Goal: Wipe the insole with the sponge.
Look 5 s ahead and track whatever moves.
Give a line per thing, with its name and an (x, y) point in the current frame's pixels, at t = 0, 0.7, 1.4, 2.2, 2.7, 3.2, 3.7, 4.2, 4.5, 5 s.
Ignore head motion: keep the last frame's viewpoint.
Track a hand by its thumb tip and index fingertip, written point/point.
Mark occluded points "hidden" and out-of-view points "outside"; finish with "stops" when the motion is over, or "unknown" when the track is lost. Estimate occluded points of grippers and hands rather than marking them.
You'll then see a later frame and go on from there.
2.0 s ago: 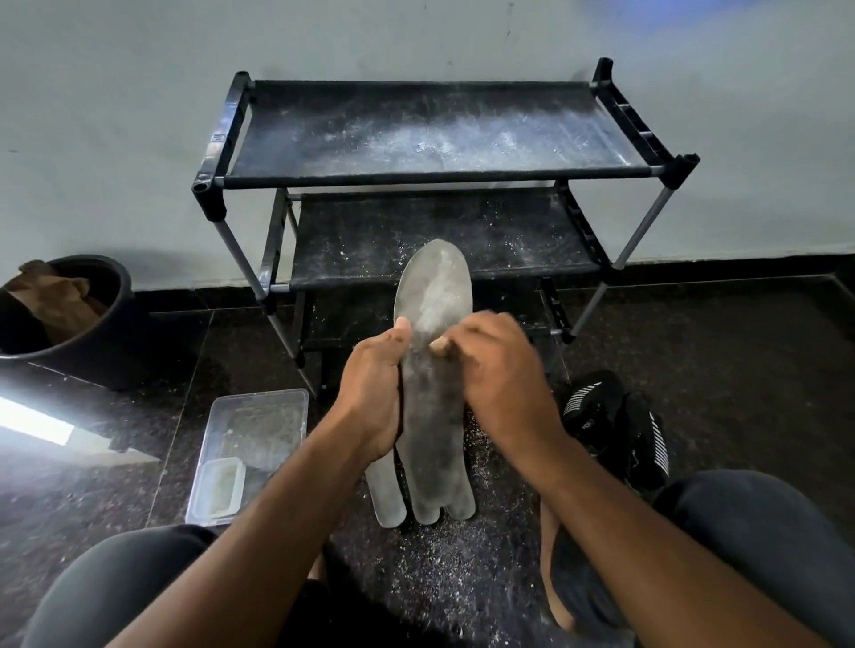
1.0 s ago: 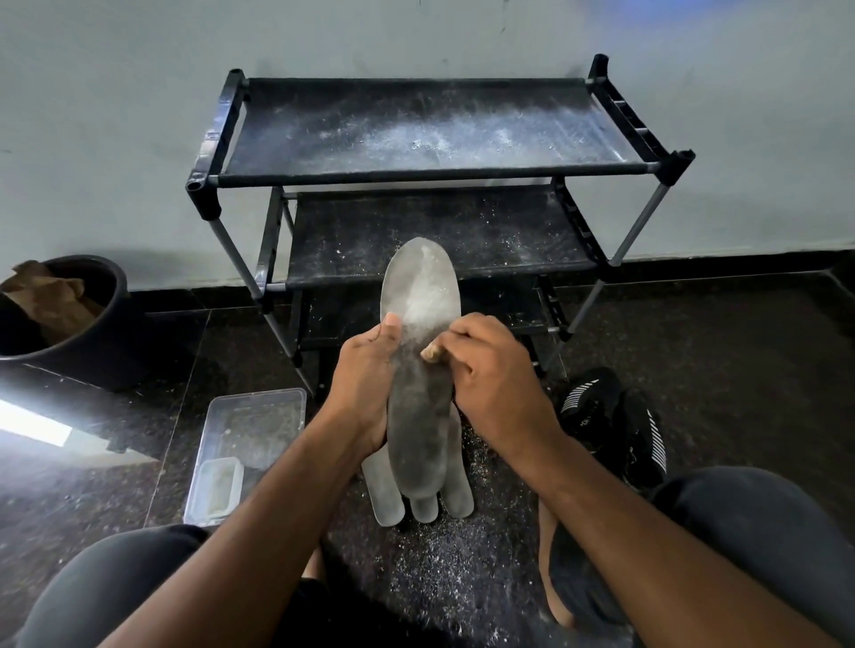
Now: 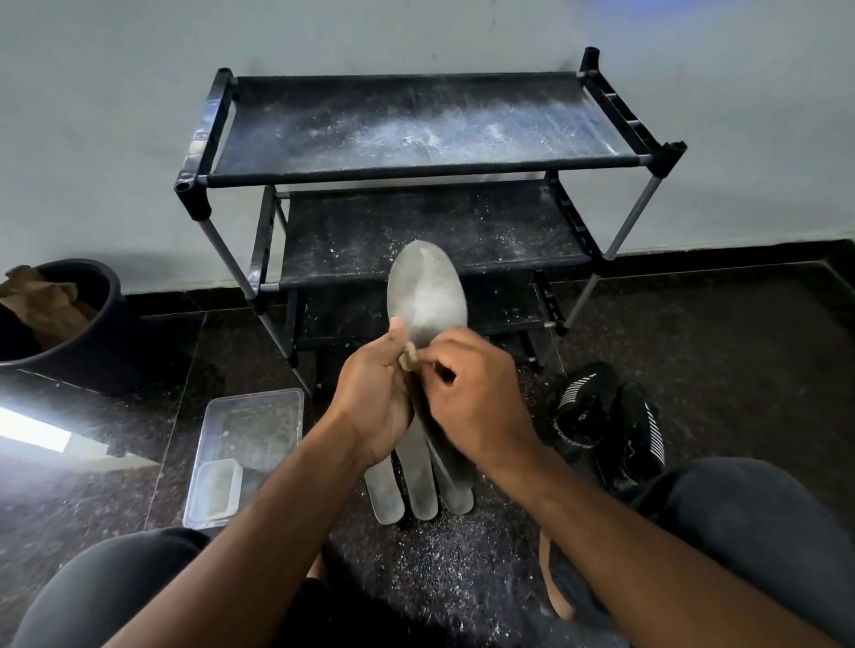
grey insole: (423, 369) (431, 366) (420, 356) (435, 370) (447, 376) (447, 378) (442, 383) (449, 388) (439, 388) (446, 398)
small beige sponge: (409, 357) (433, 346) (409, 352) (425, 343) (448, 321) (444, 332) (436, 335) (451, 325) (426, 349) (443, 338)
left hand: (401, 327)/(440, 337) (399, 320)/(445, 331) (390, 313)/(439, 322) (409, 325)/(457, 334) (420, 328)/(457, 335) (427, 346)/(454, 345) (431, 360)/(458, 353) (433, 360)/(459, 356) (430, 379)/(453, 355) (431, 387)/(459, 366)
right hand: (421, 356)/(417, 357) (442, 343)/(438, 332) (425, 355)/(419, 339) (438, 340)/(435, 329) (454, 325)/(449, 318) (453, 335)/(444, 331) (447, 339)/(435, 335) (462, 324)/(452, 321) (437, 348)/(426, 341) (448, 336)/(444, 342)

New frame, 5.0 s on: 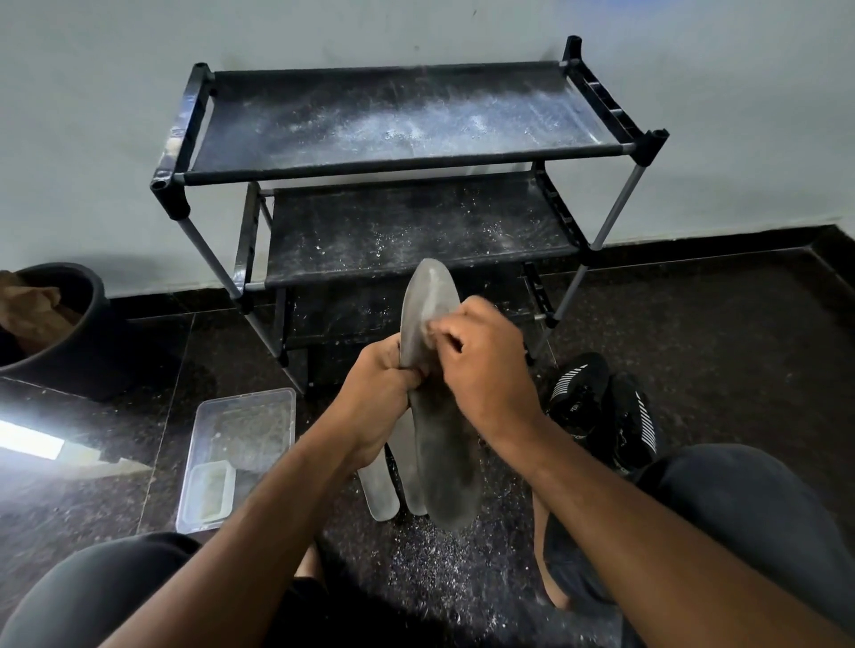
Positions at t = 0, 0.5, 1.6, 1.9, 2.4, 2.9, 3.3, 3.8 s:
grey insole: (434, 393) (443, 401) (433, 391) (427, 390) (417, 378) (427, 381) (430, 390) (433, 408)
small beige sponge: (429, 333) (438, 323) (443, 333) (442, 339) (440, 348) (419, 341) stops
left hand: (419, 382)/(446, 360) (427, 378)/(452, 357) (414, 370)/(436, 344) (409, 358)/(430, 335) (405, 351)/(424, 330) (408, 379)/(436, 334) (419, 392)/(455, 348) (423, 397)/(444, 343)
right hand: (434, 331)/(430, 337) (441, 317)/(441, 320) (443, 329)/(439, 329) (442, 337)/(435, 333) (439, 351)/(430, 342) (420, 344)/(423, 324) (424, 341)/(419, 335) (425, 345)/(409, 347)

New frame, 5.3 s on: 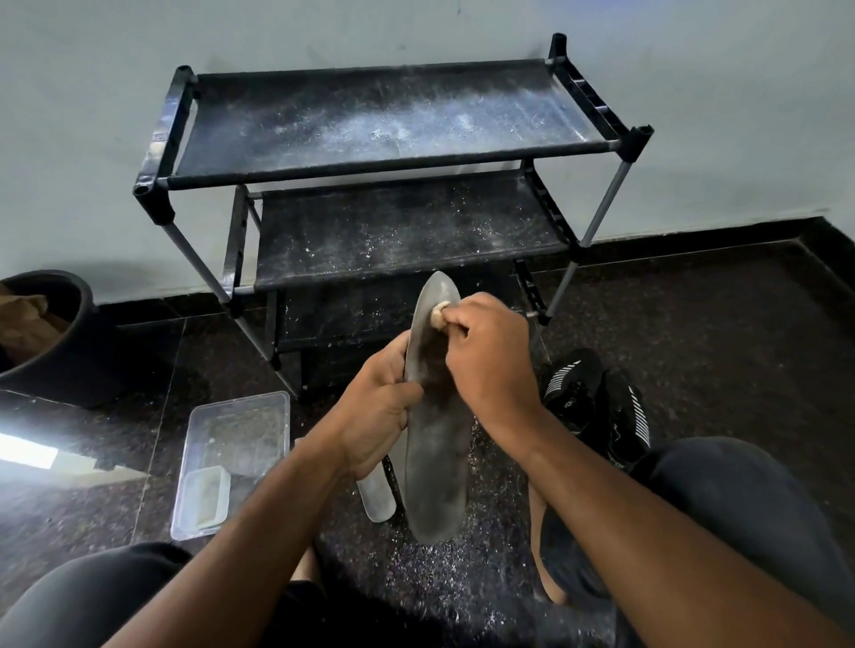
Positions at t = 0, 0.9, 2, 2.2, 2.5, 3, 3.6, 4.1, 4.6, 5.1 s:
grey insole: (437, 408) (425, 413) (447, 445) (439, 451) (455, 442) (426, 412) (421, 412) (409, 407) (388, 414) (380, 381)
small beige sponge: (440, 315) (402, 335) (428, 312) (401, 332) (447, 297) (400, 328) (396, 344) (385, 324) (365, 368) (367, 389)
left hand: (429, 403)/(459, 343) (414, 376)/(436, 346) (432, 398)/(457, 345) (423, 389)/(447, 342) (430, 387)/(452, 355) (391, 329)/(429, 332) (371, 327)/(409, 335) (376, 318)/(416, 328) (349, 311)/(400, 335) (330, 309)/(371, 321)
right hand: (453, 319)/(438, 320) (424, 346)/(405, 340) (440, 316)/(430, 323) (422, 346)/(407, 343) (452, 302)/(447, 296) (405, 333)/(402, 322) (407, 340)/(400, 327) (393, 352)/(393, 321) (382, 392)/(372, 391) (401, 396)/(382, 402)

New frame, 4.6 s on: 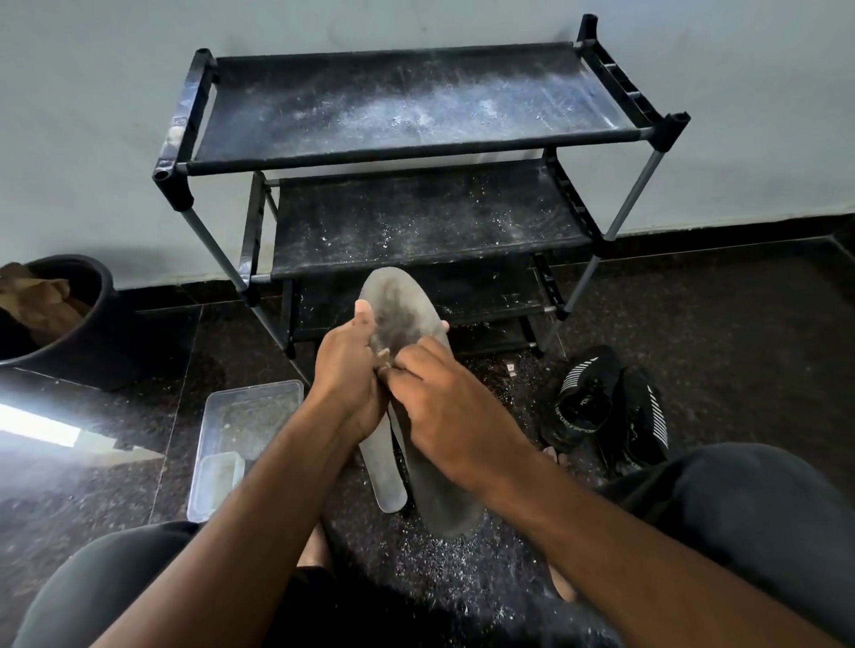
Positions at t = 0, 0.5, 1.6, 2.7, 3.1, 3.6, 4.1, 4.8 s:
grey insole: (405, 408) (397, 374) (409, 392) (413, 381) (399, 372) (418, 355) (423, 358) (394, 346)
small beige sponge: (383, 361) (385, 382) (400, 350) (402, 337) (407, 349) (421, 300) (431, 310) (381, 372)
left hand: (368, 302)/(418, 328) (348, 300)/(389, 312) (393, 313)/(414, 326) (392, 305)/(419, 319) (356, 298)/(383, 316) (412, 314)/(434, 311) (416, 321)/(439, 322) (377, 307)/(411, 305)
right hand: (400, 386)/(389, 384) (419, 390)/(400, 396) (407, 374)/(403, 377) (411, 351)/(407, 341) (427, 359)/(416, 350) (433, 315)/(430, 307) (440, 321)/(436, 321) (395, 387)/(389, 393)

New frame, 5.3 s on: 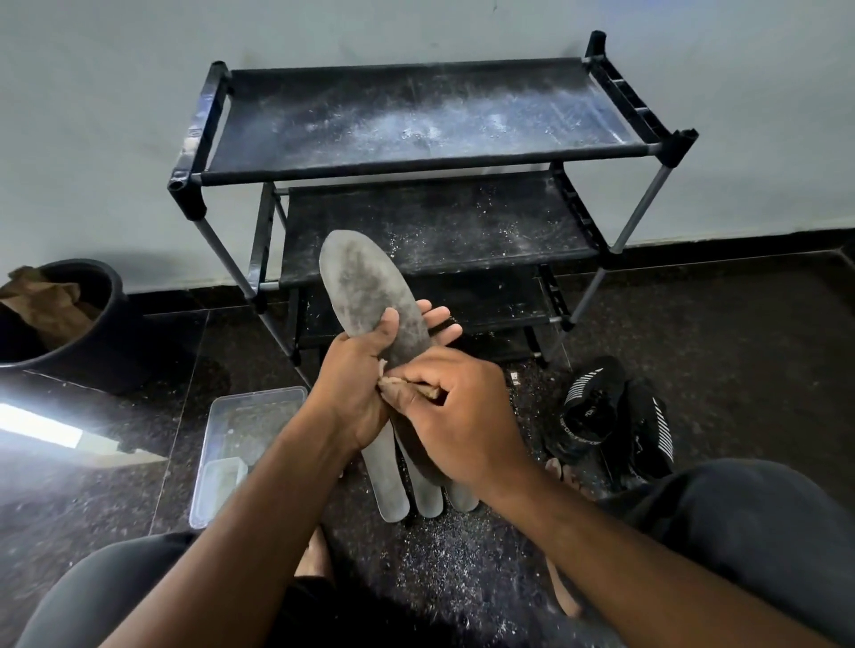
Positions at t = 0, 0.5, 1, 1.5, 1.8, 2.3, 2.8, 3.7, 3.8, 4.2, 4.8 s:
grey insole: (399, 353) (410, 393) (439, 430) (436, 450) (433, 455) (436, 467) (439, 474) (435, 471) (433, 471) (428, 471) (442, 459)
small beige sponge: (405, 385) (430, 344) (460, 329) (457, 328) (449, 339) (432, 326) (441, 325) (448, 318) (463, 317) (444, 321) (460, 320)
left hand: (395, 318)/(426, 317) (408, 332)/(429, 327) (444, 373)/(470, 352) (433, 349)/(459, 341) (431, 351)/(457, 347) (445, 358)/(470, 355) (446, 373)/(472, 367) (447, 371)/(478, 344) (447, 371)/(475, 343) (444, 375)/(471, 361) (465, 387)/(471, 355)
right hand: (395, 379)/(390, 382) (423, 352)/(422, 342) (460, 323)/(460, 314) (468, 321)/(462, 313) (457, 331)/(454, 324) (441, 337)/(438, 333) (452, 326)/(443, 332) (470, 332)/(464, 338) (490, 321)/(484, 336) (472, 327)/(465, 338) (466, 317)/(460, 289)

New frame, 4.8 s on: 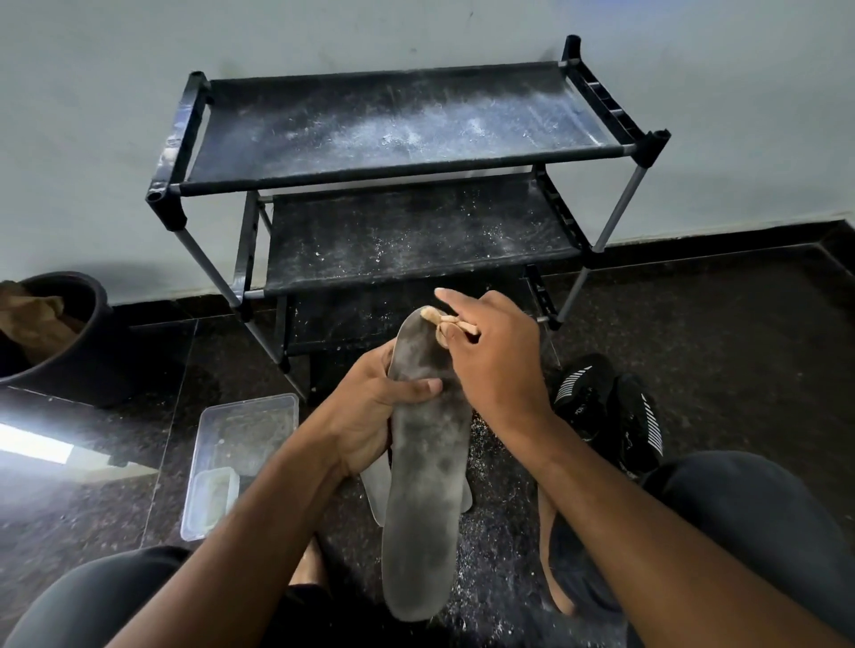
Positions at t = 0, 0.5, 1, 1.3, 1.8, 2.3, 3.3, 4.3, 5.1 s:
grey insole: (427, 461) (424, 459) (412, 458) (416, 459) (411, 462) (412, 455) (403, 443) (408, 439) (407, 431)
small beige sponge: (442, 322) (392, 356) (386, 356) (433, 324) (423, 328) (437, 315) (390, 350) (465, 293) (426, 324)
left hand: (448, 389)/(455, 356) (435, 406)/(453, 373) (423, 400)/(446, 382) (444, 406)/(464, 375) (446, 401)/(468, 366) (445, 395)/(461, 363) (425, 393)/(449, 344) (433, 389)/(463, 337) (414, 370)/(437, 334)
right hand: (448, 319)/(441, 292) (399, 356)/(395, 357) (409, 355)/(403, 366) (448, 321)/(447, 341) (439, 324)/(434, 342) (446, 308)/(443, 322) (401, 347)/(401, 352) (477, 291)/(476, 296) (430, 322)/(432, 332)

